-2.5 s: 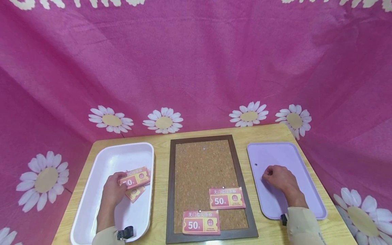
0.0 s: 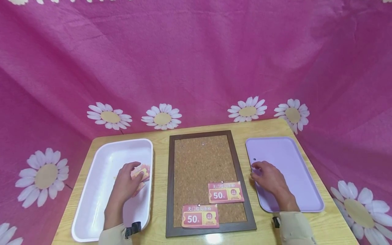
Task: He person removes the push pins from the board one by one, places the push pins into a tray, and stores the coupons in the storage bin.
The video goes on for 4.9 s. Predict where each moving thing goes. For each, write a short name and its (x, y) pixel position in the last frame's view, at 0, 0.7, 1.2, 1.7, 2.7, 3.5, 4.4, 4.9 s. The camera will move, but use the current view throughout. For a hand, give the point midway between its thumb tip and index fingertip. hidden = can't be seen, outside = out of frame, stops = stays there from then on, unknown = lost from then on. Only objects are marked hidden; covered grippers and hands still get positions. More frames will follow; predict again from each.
left hand: (146, 166) (158, 167) (168, 169) (175, 170) (186, 177) (197, 181) (207, 186) (210, 187)
right hand: (252, 168) (243, 171) (237, 174) (233, 175) (228, 176) (226, 176) stops

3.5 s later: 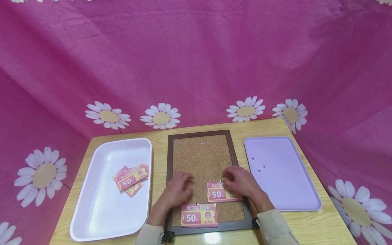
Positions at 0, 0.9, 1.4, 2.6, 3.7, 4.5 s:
left hand: (196, 181) (205, 186) (208, 186) (214, 187) stops

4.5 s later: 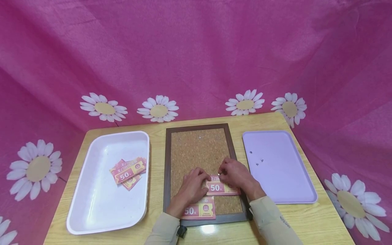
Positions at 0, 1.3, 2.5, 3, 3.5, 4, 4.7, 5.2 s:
pink and yellow coupon: (222, 185) (222, 185) (221, 185) (221, 184) (218, 181) (215, 179) (208, 174) (200, 172)
small metal push pin: (219, 174) (219, 174) (220, 172) (222, 171) (222, 170) (224, 171) (231, 168) (238, 165)
left hand: (211, 181) (210, 181) (210, 180) (210, 180) (209, 177) (207, 174) (198, 168) (190, 165)
right hand: (221, 174) (221, 173) (221, 172) (224, 172) (224, 170) (226, 170) (234, 166) (240, 163)

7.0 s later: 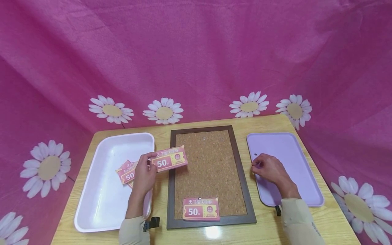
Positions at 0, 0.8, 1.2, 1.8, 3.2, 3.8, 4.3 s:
pink and yellow coupon: (169, 159) (155, 159) (149, 155) (139, 153) (135, 164) (134, 168) (134, 168)
small metal push pin: (252, 167) (254, 167) (254, 167) (256, 167) (260, 168) stops
left hand: (159, 157) (146, 159) (138, 155) (129, 154) (127, 167) stops
right hand: (254, 165) (256, 166) (256, 166) (258, 164) (261, 165) stops

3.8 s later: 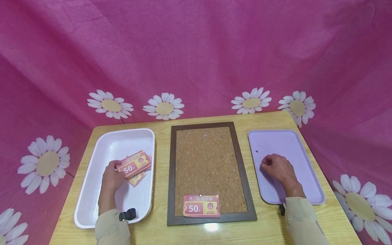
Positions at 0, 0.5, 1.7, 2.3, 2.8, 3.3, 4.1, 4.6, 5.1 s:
left hand: (126, 166) (125, 164) (136, 158) (148, 163) (157, 169) (165, 172) (177, 180) (182, 183) (186, 187)
right hand: (263, 162) (263, 163) (251, 159) (244, 165) (239, 168) (237, 170) (227, 178) (220, 180) (213, 184)

